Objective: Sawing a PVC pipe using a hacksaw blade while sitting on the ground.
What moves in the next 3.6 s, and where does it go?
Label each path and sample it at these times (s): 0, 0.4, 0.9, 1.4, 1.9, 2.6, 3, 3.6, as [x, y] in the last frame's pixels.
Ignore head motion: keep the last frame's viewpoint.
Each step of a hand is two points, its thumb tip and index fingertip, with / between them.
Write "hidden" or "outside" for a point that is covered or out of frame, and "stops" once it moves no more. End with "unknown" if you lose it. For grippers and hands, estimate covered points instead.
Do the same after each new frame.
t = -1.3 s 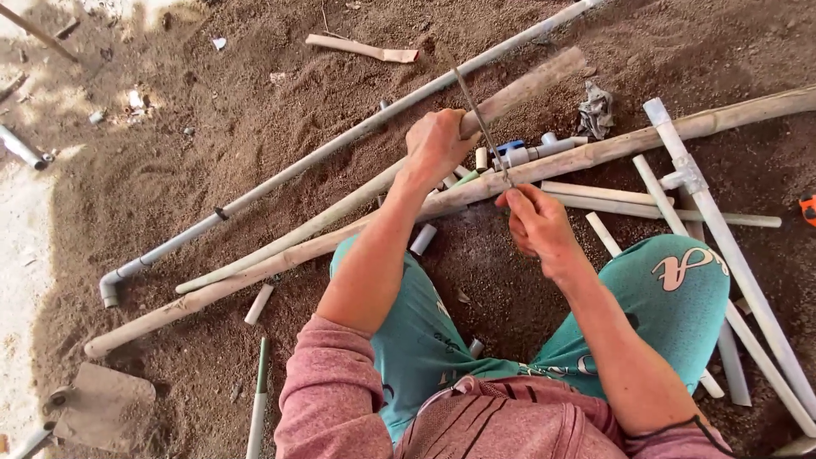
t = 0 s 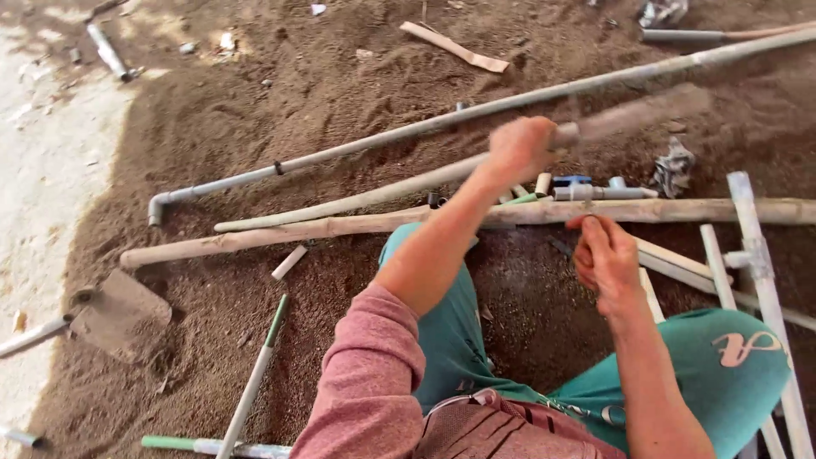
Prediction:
long beige PVC pipe: [444, 175] [440, 174] [426, 191] [430, 185] [424, 183] [429, 192] [428, 195] [424, 174]
thin metal hacksaw blade: [584, 172] [575, 148] [574, 158] [582, 164] [577, 167] [574, 150] [576, 148] [564, 162]
left hand: [558, 160]/[548, 154] [551, 161]/[542, 152] [545, 178]/[534, 172] [554, 165]/[551, 168] [550, 165]/[543, 164] [546, 174]/[538, 167] [552, 187]/[540, 184] [530, 153]/[526, 149]
right hand: [590, 222]/[572, 229] [587, 225]/[567, 229] [587, 236]/[566, 238] [587, 245]/[568, 245] [586, 250]/[566, 250] [585, 224]/[565, 225] [586, 222]/[567, 223] [573, 239]/[554, 240]

